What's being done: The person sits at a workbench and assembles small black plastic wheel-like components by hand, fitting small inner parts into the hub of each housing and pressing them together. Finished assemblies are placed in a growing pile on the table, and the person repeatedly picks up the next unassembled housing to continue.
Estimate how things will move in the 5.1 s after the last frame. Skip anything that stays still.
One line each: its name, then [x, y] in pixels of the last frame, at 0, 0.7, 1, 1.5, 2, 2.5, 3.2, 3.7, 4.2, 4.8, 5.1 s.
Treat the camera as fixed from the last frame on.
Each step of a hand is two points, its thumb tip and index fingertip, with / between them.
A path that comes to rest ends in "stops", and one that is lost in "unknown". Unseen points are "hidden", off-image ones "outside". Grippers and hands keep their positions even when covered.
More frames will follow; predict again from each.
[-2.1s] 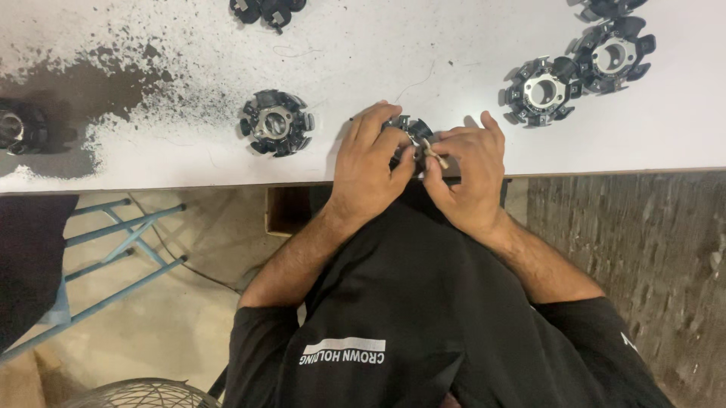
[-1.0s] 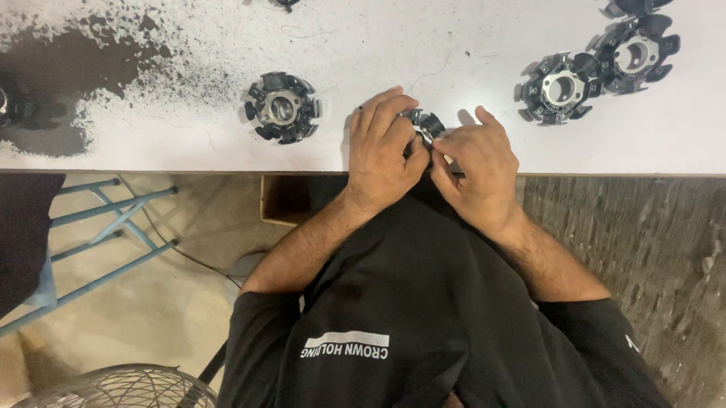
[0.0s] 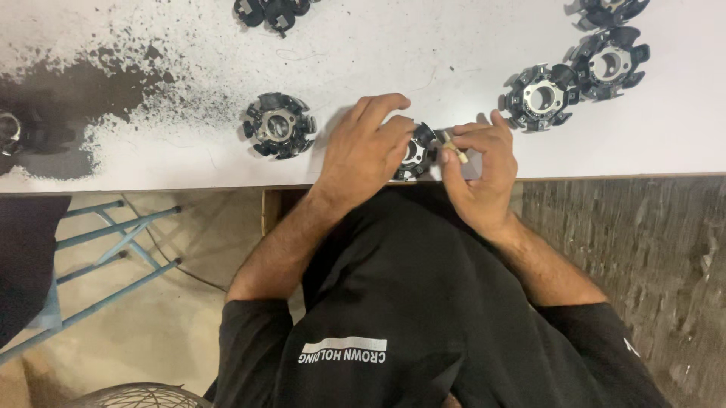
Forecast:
small blade with taped handle: [451, 146] [441, 146] [440, 151] [430, 160] [430, 160] [425, 155] [531, 105] [474, 149] [433, 147] [430, 157] [430, 162]
black spoked wheel with metal hub: [408, 151] [405, 151] [407, 151] [409, 153] [410, 153] [412, 152] [506, 105] [522, 96] stops
black spoked wheel with metal hub: [277, 125] [277, 125] [277, 125] [277, 125] [277, 125] [277, 125] [288, 122] [398, 150] stops
black spoked wheel with metal hub: [541, 97] [541, 97] [541, 97] [541, 97] [541, 97] [541, 97] [575, 76] [590, 71] stops
black spoked wheel with metal hub: [609, 63] [609, 63] [609, 63] [609, 63] [609, 63] [609, 63] [645, 55] [664, 49] stops
left hand: [408, 140]/[410, 128] [391, 154]/[394, 138] [399, 144]/[401, 131] [396, 149]/[398, 137] [393, 152]/[395, 140] [394, 151]/[395, 146] [330, 136]/[265, 72] [411, 166]/[391, 133] [386, 185]/[376, 161] [398, 153]/[395, 141] [398, 154]/[394, 147]
right hand: [448, 150]/[458, 142] [430, 143]/[437, 135] [430, 149]/[435, 143] [424, 160]/[428, 153] [423, 160]/[428, 153] [422, 162]/[425, 156] [529, 115]/[534, 103] [472, 153]/[486, 147] [426, 151]/[432, 143] [426, 159]/[430, 149] [423, 161]/[425, 150]

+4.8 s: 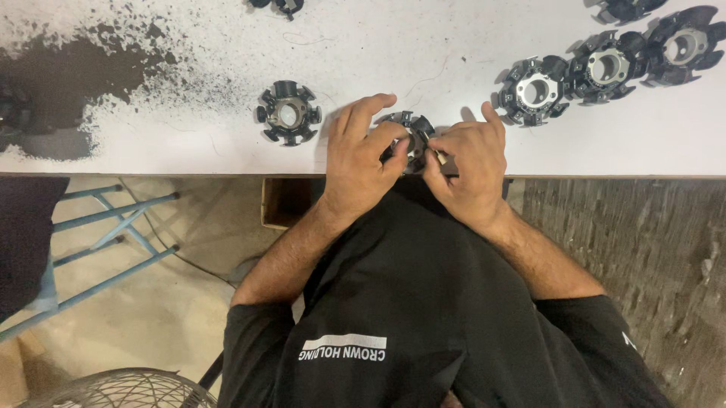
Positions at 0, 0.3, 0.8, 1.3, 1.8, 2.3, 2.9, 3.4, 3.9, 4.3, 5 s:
small blade with taped handle: [436, 151] [435, 156] [436, 152] [432, 151] [450, 149] [445, 135] [444, 133] [438, 146] [435, 147] [440, 140] [532, 101]
black spoked wheel with metal hub: [404, 142] [405, 141] [407, 140] [408, 140] [406, 139] [406, 134] [407, 133] [415, 136] [418, 138] [428, 134] [524, 92]
black spoked wheel with metal hub: [287, 113] [287, 113] [287, 113] [287, 113] [287, 113] [287, 113] [287, 113] [287, 113] [287, 113] [287, 113] [386, 139]
left hand: [403, 146]/[401, 133] [403, 147]/[399, 139] [406, 141]/[400, 138] [403, 142]/[398, 141] [390, 140]/[376, 125] [405, 126]/[406, 110] [396, 130]/[398, 119] [402, 127]/[399, 119] [399, 138]/[397, 126] [403, 143]/[402, 130] [405, 170]/[375, 109]
right hand: [431, 153]/[436, 143] [427, 155]/[430, 144] [429, 152]/[434, 144] [431, 155]/[431, 146] [443, 147]/[449, 139] [436, 135]/[443, 127] [435, 134]/[440, 126] [430, 145]/[434, 138] [429, 147]/[432, 141] [440, 140]/[442, 131] [525, 111]/[536, 104]

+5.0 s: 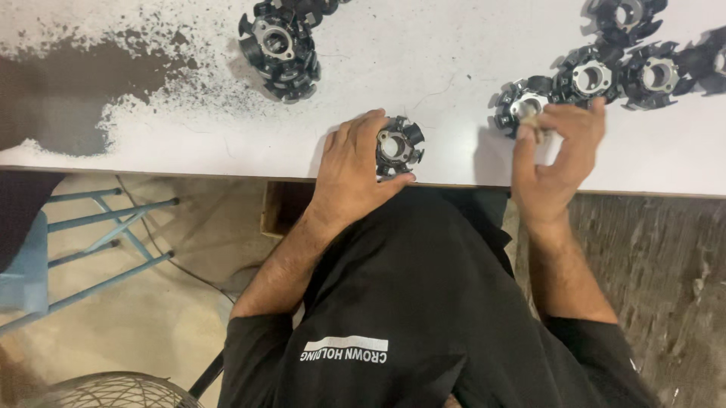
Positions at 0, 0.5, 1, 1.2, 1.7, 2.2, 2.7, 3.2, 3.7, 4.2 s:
small blade with taped handle: [531, 119] [432, 145] [430, 160] [431, 158] [426, 157] [425, 153] [435, 154] [434, 152] [424, 160] [422, 156]
black spoked wheel with metal hub: [392, 147] [394, 146] [399, 147] [399, 148] [399, 148] [402, 146] [400, 151] [401, 155] [404, 157] [411, 153]
left hand: [408, 180]/[382, 120] [360, 163]/[349, 161] [406, 151]/[401, 134] [399, 151]/[395, 140] [405, 151]/[399, 143] [401, 149]/[395, 145] [395, 142]/[392, 129] [396, 148]/[398, 133] [386, 153]/[387, 144] [398, 163]/[398, 152]
right hand: [524, 128]/[535, 121] [425, 145]/[431, 136] [424, 162]/[429, 150] [425, 161]/[428, 149] [421, 158]/[423, 148] [423, 157]/[423, 149] [428, 153]/[433, 144] [425, 153]/[429, 143] [416, 165]/[420, 155] [424, 159]/[423, 151]

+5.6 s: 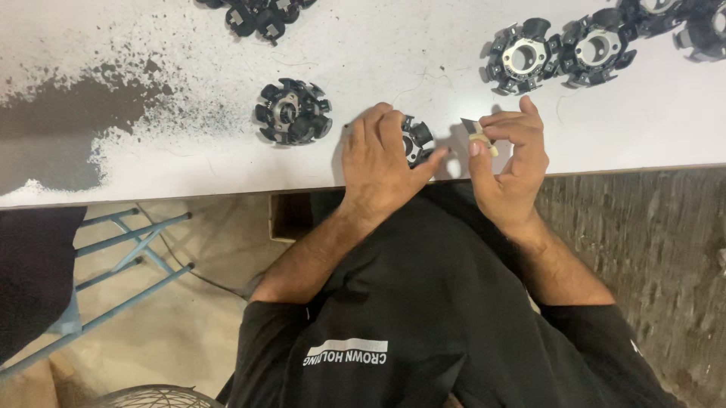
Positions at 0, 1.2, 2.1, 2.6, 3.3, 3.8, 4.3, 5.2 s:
small blade with taped handle: [479, 136] [437, 158] [439, 163] [439, 162] [439, 160] [440, 149] [432, 158] [427, 157]
left hand: [440, 149]/[400, 111] [413, 148]/[406, 145] [412, 150]/[405, 140] [413, 151]/[405, 147] [408, 146]/[395, 135] [391, 135]/[389, 126] [398, 142]/[394, 131] [399, 142]/[395, 133]
right hand: [475, 140]/[491, 130] [431, 157]/[435, 149] [432, 163]/[436, 154] [432, 161]/[437, 152] [433, 157]/[436, 147] [431, 146]/[437, 138] [425, 158]/[429, 150] [424, 161]/[427, 153]

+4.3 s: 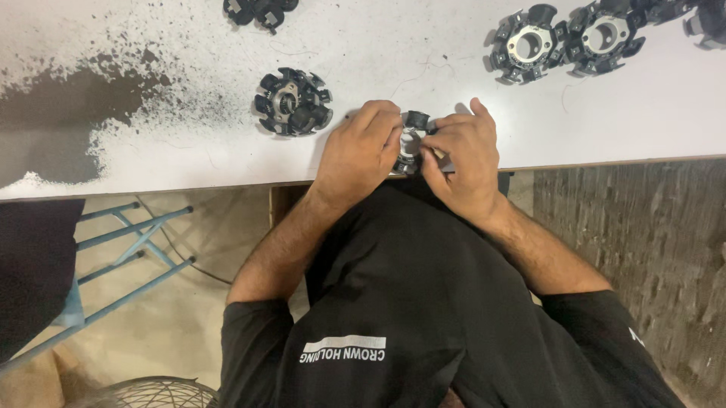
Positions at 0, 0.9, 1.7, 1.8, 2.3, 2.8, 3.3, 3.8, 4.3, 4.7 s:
small blade with taped handle: [433, 150] [428, 149] [437, 154] [437, 154] [431, 156] [448, 143] [518, 53] [457, 131] [436, 132] [434, 147]
black spoked wheel with metal hub: [407, 143] [411, 144] [414, 147] [413, 147] [416, 145] [427, 138] [498, 53] stops
black spoked wheel with metal hub: [288, 100] [288, 100] [288, 100] [288, 100] [288, 100] [288, 100] [308, 108] [399, 141] stops
black spoked wheel with metal hub: [302, 110] [302, 110] [302, 110] [302, 110] [302, 110] [302, 110] [318, 121] [301, 104] stops
left hand: [399, 133]/[396, 122] [400, 134]/[396, 124] [401, 145]/[397, 136] [401, 142]/[397, 133] [395, 149]/[395, 139] [394, 155]/[390, 149] [346, 137]/[311, 57] [420, 154]/[396, 119] [375, 179]/[359, 154] [404, 140]/[398, 125]
right hand: [426, 150]/[430, 141] [425, 153]/[429, 145] [425, 152]/[432, 145] [425, 152]/[431, 145] [424, 154]/[430, 149] [441, 141]/[442, 132] [520, 64]/[527, 53] [454, 135]/[465, 124] [429, 135]/[432, 121] [427, 148]/[430, 137]

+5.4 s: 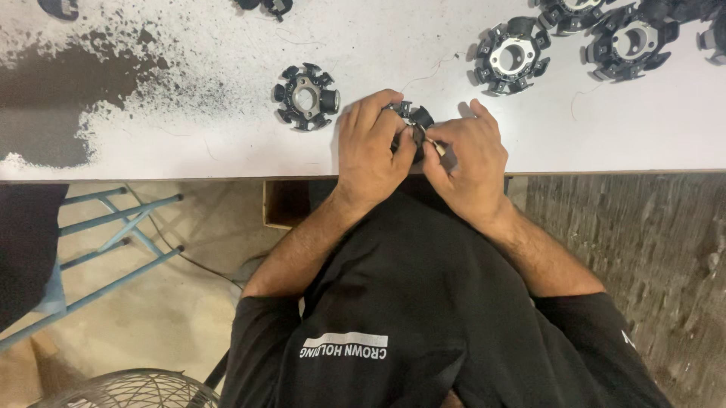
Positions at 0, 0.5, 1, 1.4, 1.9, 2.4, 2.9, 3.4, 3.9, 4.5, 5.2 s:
small blade with taped handle: [436, 145] [434, 146] [442, 138] [439, 135] [433, 143] [429, 146] [476, 133] [500, 116] [425, 130] [427, 141] [424, 138]
black spoked wheel with metal hub: [406, 131] [407, 133] [400, 136] [400, 136] [407, 140] [410, 139] [454, 127] [535, 87] stops
black spoked wheel with metal hub: [305, 96] [305, 96] [305, 96] [305, 96] [305, 96] [305, 96] [305, 96] [382, 128] [387, 130] [395, 129] [398, 128]
left hand: [408, 133]/[399, 130] [409, 136]/[403, 129] [389, 116]/[386, 104] [392, 122]/[392, 109] [399, 125]/[398, 114] [391, 135]/[391, 126] [378, 137]/[373, 107] [390, 163]/[374, 120] [351, 152]/[343, 145] [395, 132]/[391, 120] [400, 128]/[393, 124]
right hand: [429, 143]/[433, 134] [432, 148]/[432, 139] [433, 135]/[437, 127] [431, 133]/[436, 126] [426, 144]/[429, 134] [422, 147]/[426, 140] [467, 129]/[471, 121] [499, 124]/[509, 115] [419, 132]/[421, 122] [421, 143]/[425, 132] [419, 139]/[421, 129]

